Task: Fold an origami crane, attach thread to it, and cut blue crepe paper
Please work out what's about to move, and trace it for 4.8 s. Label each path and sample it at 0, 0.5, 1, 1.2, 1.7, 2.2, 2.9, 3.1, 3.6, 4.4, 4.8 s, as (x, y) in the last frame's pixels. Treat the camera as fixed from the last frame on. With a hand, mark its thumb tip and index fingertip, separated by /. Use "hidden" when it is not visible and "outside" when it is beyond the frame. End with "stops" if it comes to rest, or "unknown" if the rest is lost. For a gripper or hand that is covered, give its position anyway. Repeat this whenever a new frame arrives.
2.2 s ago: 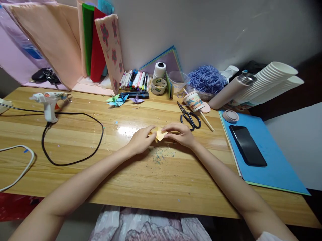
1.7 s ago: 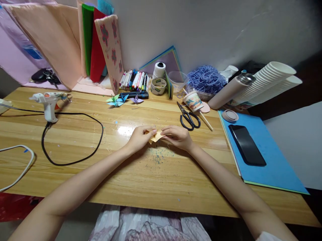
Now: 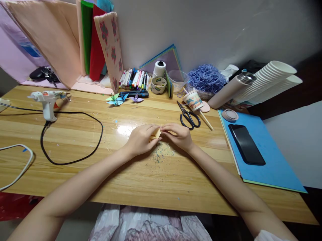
pale orange origami paper: (157, 135) (159, 135) (153, 143) (153, 150) (151, 150) (155, 148) (154, 150) (155, 151) (157, 149) stops
left hand: (161, 138)/(162, 129) (160, 138)/(163, 131) (155, 126)/(162, 136) (158, 140)/(160, 147) (159, 144)/(162, 151) (161, 139)/(155, 147) (162, 138)/(161, 146) (161, 139)/(162, 146) (160, 139)/(158, 148) (161, 138)/(159, 147) (163, 140)/(158, 148)
right hand: (164, 133)/(160, 132) (163, 133)/(162, 129) (165, 138)/(161, 137) (165, 143)/(160, 143) (166, 141)/(161, 143) (161, 138)/(162, 141) (163, 139)/(162, 141) (163, 138)/(162, 142) (162, 136)/(162, 141) (165, 138)/(165, 139) (167, 136)/(166, 138)

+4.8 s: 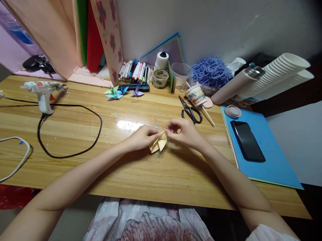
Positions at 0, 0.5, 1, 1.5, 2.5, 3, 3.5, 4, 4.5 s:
pale orange origami paper: (159, 143) (161, 142) (161, 141) (166, 128) (161, 130) (163, 131) (164, 131) (166, 133) (166, 130)
left hand: (164, 135)/(158, 143) (164, 132)/(162, 141) (164, 135)/(165, 141) (162, 129)/(163, 123) (155, 126)/(158, 123) (156, 130)/(161, 127) (153, 130)/(157, 126) (155, 134)/(160, 132) (156, 130)/(158, 128)
right hand: (168, 132)/(167, 133) (164, 129)/(165, 132) (164, 131)/(165, 133) (172, 121)/(176, 125) (169, 125)/(171, 129) (170, 124)/(172, 128) (172, 124)/(174, 128) (173, 124)/(176, 128) (175, 122)/(178, 126)

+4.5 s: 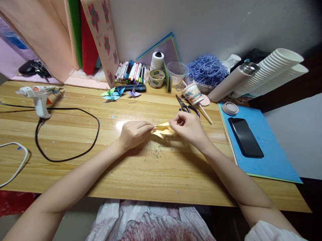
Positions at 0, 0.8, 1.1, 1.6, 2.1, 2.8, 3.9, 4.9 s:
pale orange origami paper: (163, 130) (163, 132) (163, 130) (163, 131) (163, 132) (164, 135) (162, 139) (160, 142)
left hand: (153, 130)/(155, 128) (154, 134)/(153, 134) (155, 131)/(155, 128) (154, 132)/(153, 132) (154, 133)/(151, 134) (154, 136)/(161, 132) (155, 136)/(161, 133) (158, 135)/(155, 134)
right hand: (171, 122)/(174, 126) (170, 124)/(174, 128) (171, 122)/(175, 126) (170, 122)/(174, 127) (170, 124)/(174, 129) (170, 126)/(173, 129) (166, 128)/(169, 132) (159, 130)/(159, 133)

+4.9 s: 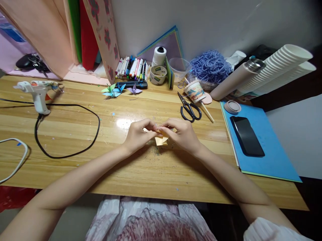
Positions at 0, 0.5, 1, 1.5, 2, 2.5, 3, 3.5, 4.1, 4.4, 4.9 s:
pale orange origami paper: (161, 139) (163, 140) (162, 140) (162, 140) (160, 140) (160, 138) (160, 133) (158, 131) (156, 136) (158, 138) (156, 126)
left hand: (160, 133)/(156, 131) (164, 138)/(160, 128) (160, 134)/(158, 137) (156, 135)/(154, 138) (156, 132)/(161, 134) (157, 134)/(162, 132) (156, 134)/(159, 126) (160, 127)/(161, 129) (157, 126)/(158, 129) (160, 128)/(160, 132) (153, 122)/(151, 120)
right hand: (160, 128)/(160, 131) (159, 128)/(160, 130) (159, 133)/(158, 129) (158, 134)/(156, 135) (163, 134)/(158, 136) (162, 139)/(157, 142) (163, 144)/(158, 148) (163, 123)/(161, 123) (160, 125)/(159, 126) (158, 127)/(156, 126) (157, 125)/(155, 121)

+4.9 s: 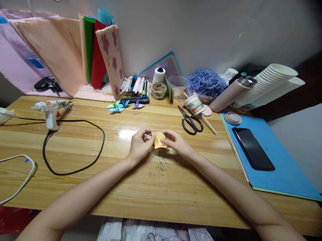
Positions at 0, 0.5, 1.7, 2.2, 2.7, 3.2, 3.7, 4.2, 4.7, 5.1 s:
pale orange origami paper: (159, 140) (166, 146) (165, 148) (167, 149) (166, 149) (167, 149) (164, 148) (167, 150) (167, 151) (169, 152)
left hand: (156, 136)/(154, 133) (159, 140)/(162, 139) (159, 143)/(158, 143) (157, 146)/(159, 147) (158, 149)/(158, 149) (158, 147)/(159, 149) (158, 148)/(157, 150) (159, 148)/(159, 150) (158, 147)/(158, 148) (159, 146)/(162, 149)
right hand: (160, 139)/(158, 135) (166, 140)/(158, 139) (163, 139)/(163, 142) (166, 143)/(166, 147) (166, 144)/(168, 148) (166, 144)/(169, 149) (168, 144)/(169, 149) stops

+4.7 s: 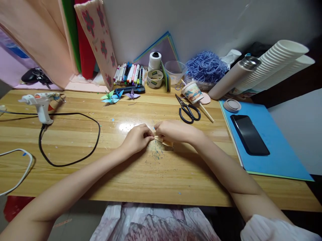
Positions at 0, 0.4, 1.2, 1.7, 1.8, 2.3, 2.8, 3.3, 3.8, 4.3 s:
pale orange origami paper: (163, 141) (165, 142) (163, 129) (160, 138) (158, 138) (157, 138) (151, 137) (151, 140) stops
left hand: (153, 138)/(153, 138) (154, 136)/(158, 139) (159, 132)/(160, 126) (159, 134)/(163, 129) (156, 132)/(161, 131) (154, 130)/(158, 134) (150, 128)/(152, 128) (150, 131)/(151, 130) (152, 135)/(149, 135) (152, 132)/(151, 133)
right hand: (164, 137)/(165, 139) (164, 136)/(164, 140) (162, 125)/(158, 125) (157, 132)/(155, 130) (158, 134)/(155, 130) (162, 133)/(159, 133) (153, 130)/(152, 126) (153, 132)/(151, 130) (153, 131)/(149, 130) (152, 130)/(152, 128)

